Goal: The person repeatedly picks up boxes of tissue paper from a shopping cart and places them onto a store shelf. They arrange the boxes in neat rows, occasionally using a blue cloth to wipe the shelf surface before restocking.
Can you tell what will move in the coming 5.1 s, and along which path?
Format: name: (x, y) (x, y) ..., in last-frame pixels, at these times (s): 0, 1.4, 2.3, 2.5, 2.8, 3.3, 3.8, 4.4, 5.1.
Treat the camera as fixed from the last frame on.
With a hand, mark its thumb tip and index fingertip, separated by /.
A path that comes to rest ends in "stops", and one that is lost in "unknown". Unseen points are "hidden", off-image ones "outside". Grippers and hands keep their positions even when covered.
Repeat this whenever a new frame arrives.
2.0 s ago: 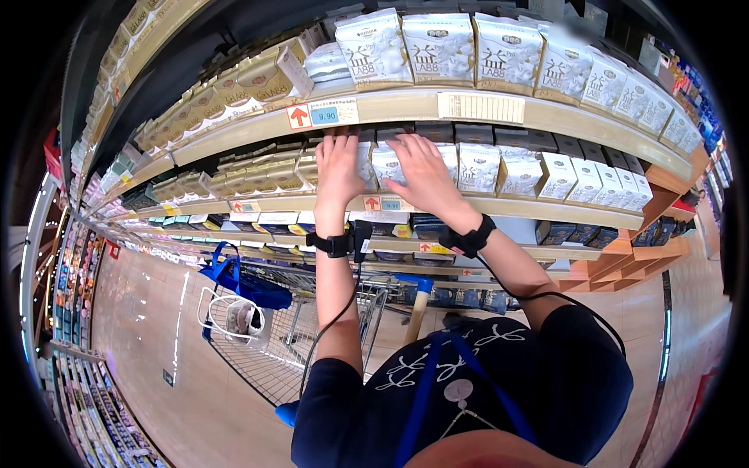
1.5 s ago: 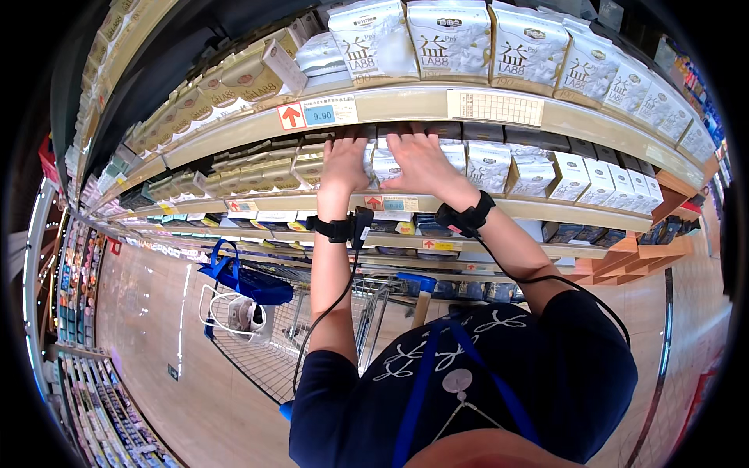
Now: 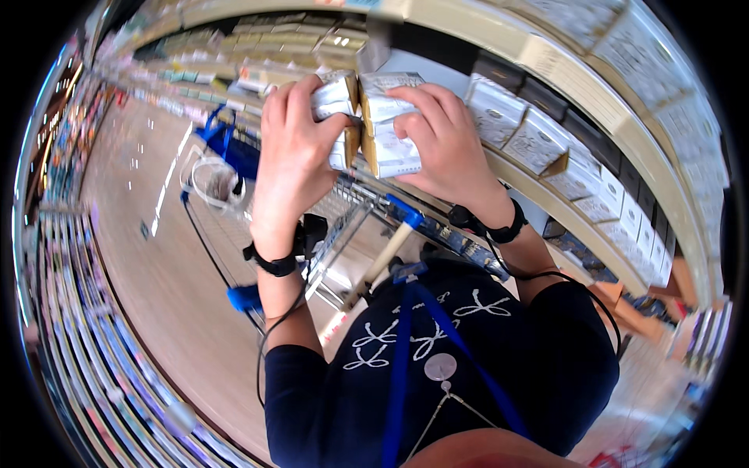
pair of white and gold tissue packs: (336, 119) (335, 220) (328, 221) stops
pair of white and gold tissue packs: (391, 123) (346, 210) (340, 205) stops
pair of white and gold tissue packs: (495, 112) (495, 112) (495, 112) (495, 112) (495, 112) (499, 108) (497, 106) (336, 133) (324, 224)
pair of white and gold tissue packs: (536, 140) (536, 140) (536, 140) (536, 140) (536, 140) (535, 133) (525, 128) (373, 129) (333, 206)
left hand: (326, 149)/(346, 122) (340, 227)/(336, 217) (315, 203)/(317, 192) (348, 166)/(349, 151) (493, 118)/(493, 84) (499, 141)/(507, 98) (483, 137)/(509, 100) (333, 163)/(339, 131) (329, 230)/(323, 214)
right hand: (400, 166)/(402, 127) (344, 213)/(336, 206) (300, 196)/(305, 188) (346, 155)/(342, 145) (529, 145)/(539, 129) (522, 146)/(547, 119) (517, 149)/(530, 115) (388, 151)/(375, 118) (336, 215)/(327, 205)

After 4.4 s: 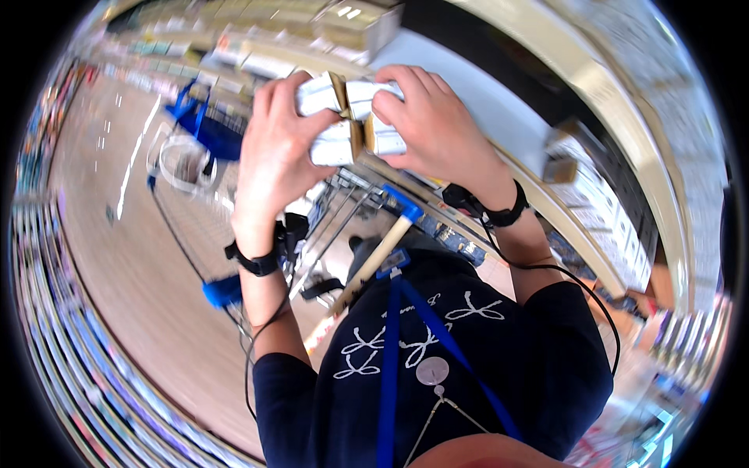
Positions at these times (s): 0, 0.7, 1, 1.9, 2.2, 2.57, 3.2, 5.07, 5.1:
pair of white and gold tissue packs: (330, 119) (298, 208) (311, 207) hidden hidden hidden hidden hidden hidden
pair of white and gold tissue packs: (377, 117) (307, 189) (319, 189) hidden hidden hidden hidden hidden hidden
white and gold tissue pack: hidden hidden hidden hidden hidden (561, 135) (262, 163) hidden hidden
white and gold tissue pack: (570, 158) (570, 158) (570, 158) (570, 158) (570, 158) (566, 174) (340, 146) hidden hidden
left hand: (325, 154)/(336, 117) (303, 214)/(296, 198) (315, 211)/(308, 197) (354, 168)/(355, 153) (522, 147)/(525, 139) (555, 144)/(560, 110) (273, 181)/(242, 160) (235, 306)/(195, 304) (237, 301)/(190, 299)
right hand: (391, 143)/(383, 106) (310, 199)/(300, 188) (316, 196)/(307, 184) (345, 144)/(342, 121) (561, 181)/(577, 169) (568, 202)/(597, 183) (354, 152)/(340, 128) (223, 290)/(209, 280) (220, 290)/(203, 279)

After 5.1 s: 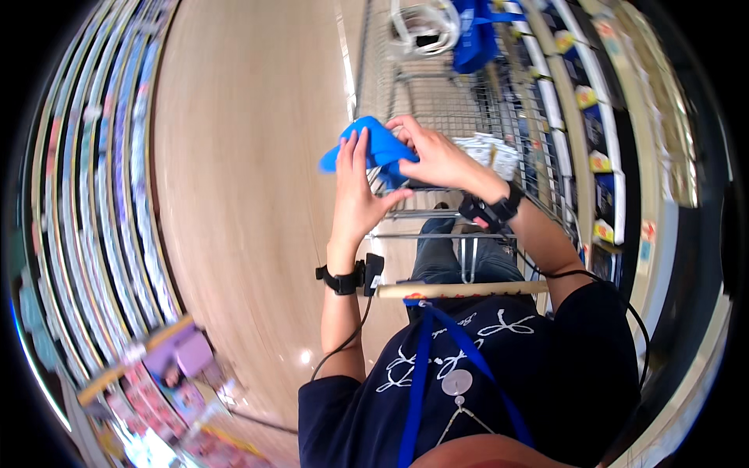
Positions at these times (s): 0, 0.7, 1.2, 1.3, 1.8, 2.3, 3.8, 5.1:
blue cloth: (377, 147) (662, 254) (629, 236) (625, 247) (603, 338) (638, 273) (373, 147) (373, 147)
white and gold tissue pack: hidden hidden hidden hidden hidden hidden (472, 154) (553, 155)
white and gold tissue pack: hidden hidden hidden hidden hidden hidden (499, 157) (580, 189)
left hand: (408, 189)/(363, 131) (647, 274)/(676, 245) (660, 238)/(674, 226) (658, 253)/(670, 243) (627, 351)/(637, 347) (646, 287)/(665, 244) (472, 162)/(461, 154) (548, 128)/(564, 142)
right hand: (402, 160)/(392, 129) (648, 266)/(666, 264) (668, 222)/(674, 214) (666, 235)/(672, 227) (639, 342)/(646, 339) (653, 300)/(667, 288) (488, 152)/(492, 156) (608, 186)/(586, 174)

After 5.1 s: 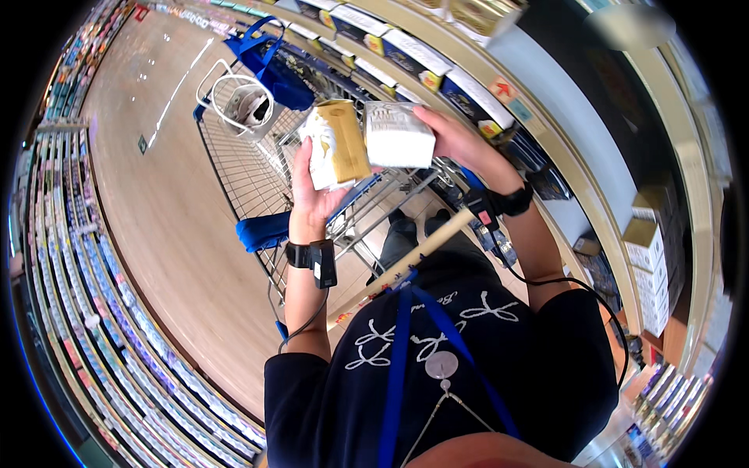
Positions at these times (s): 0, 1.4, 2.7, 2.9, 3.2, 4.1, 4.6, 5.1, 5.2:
white and gold tissue pack: (336, 144) (549, 107) (453, 122) (462, 123) (521, 138) (599, 157) (583, 130) (568, 78) (559, 70)
white and gold tissue pack: (399, 135) (584, 146) (520, 48) stops
left hand: (303, 138)/(343, 121) (544, 79)/(554, 72) (440, 113)/(447, 100) (453, 112)/(456, 102) (506, 121)/(501, 105) (561, 163)/(564, 131) (549, 138)/(548, 104) (519, 130)/(524, 113) (513, 131)/(520, 115)
right hand: (416, 107)/(396, 116) (594, 180)/(579, 130) (527, 73)/(536, 44) (532, 80)/(550, 49) (507, 176)/(539, 108) (563, 166)/(601, 153) (579, 144)/(605, 122) (561, 95)/(583, 93) (555, 87)/(576, 85)

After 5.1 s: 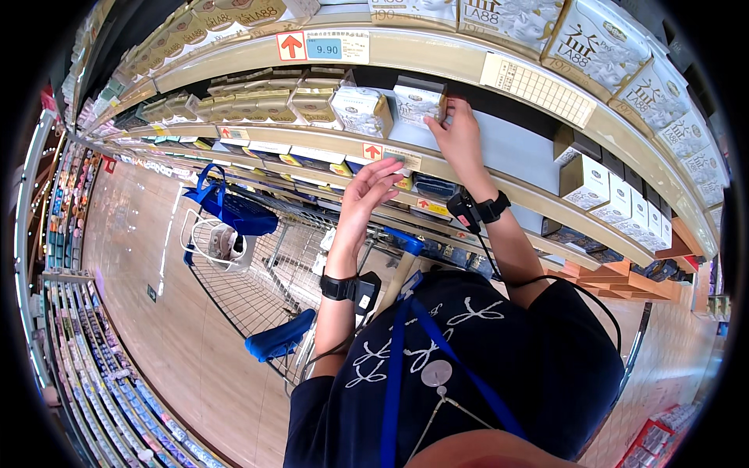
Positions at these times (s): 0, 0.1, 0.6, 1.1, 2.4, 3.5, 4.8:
white and gold tissue pack: (419, 101) (410, 99) (386, 95) (376, 88) stops
white and gold tissue pack: hidden hidden hidden hidden (322, 268) (305, 201) (360, 182)
white and gold tissue pack: hidden hidden hidden hidden (333, 250) (353, 201) (446, 121)
left hand: (388, 178)/(393, 159) (386, 182)/(391, 163) (347, 207)/(351, 190) (284, 257)/(289, 249) (318, 265)/(322, 267) (267, 204)/(312, 187) (340, 187)/(360, 174)
right hand: (427, 118)/(444, 101) (419, 115)/(437, 99) (411, 122)/(411, 91) (339, 197)/(330, 202) (331, 259)/(336, 247) (365, 197)/(355, 170) (450, 134)/(462, 99)

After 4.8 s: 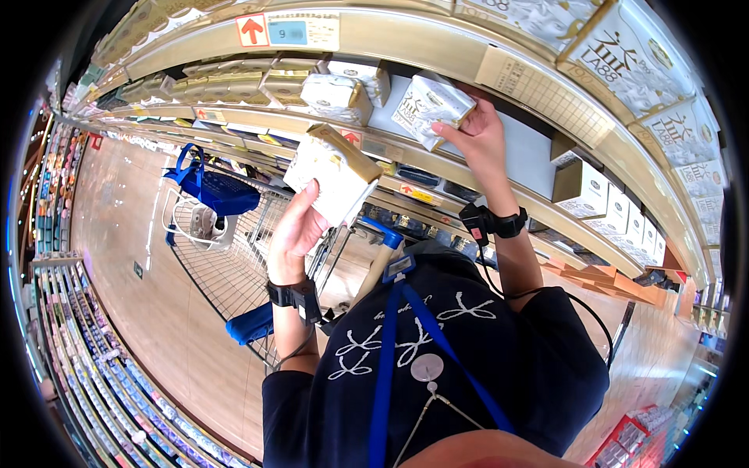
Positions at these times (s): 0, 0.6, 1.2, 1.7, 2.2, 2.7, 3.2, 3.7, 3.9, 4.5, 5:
white and gold tissue pack: (334, 174) (341, 174) (454, 168) (483, 162) (481, 170) (491, 157) (459, 172) (464, 113) (443, 102) (410, 82) (410, 82)
white and gold tissue pack: (432, 111) (391, 107) stops
left hand: (311, 182)/(335, 165) (337, 189)/(337, 175) (394, 146)/(426, 179) (436, 154)/(452, 177) (434, 155)/(453, 130) (429, 154)/(445, 131) (454, 197)/(453, 153) (412, 173)/(423, 155) (393, 175)/(403, 156) (289, 211)/(297, 197) (281, 250)/(284, 249)
right hand: (436, 126)/(453, 87) (401, 127)/(410, 87) (470, 186)/(460, 140) (526, 175)/(490, 148) (464, 200)/(495, 128) (469, 181)/(503, 134) (476, 193)/(485, 136) (474, 127)/(490, 106) (452, 112)/(463, 95) (435, 136)/(421, 130) (289, 222)/(284, 221)

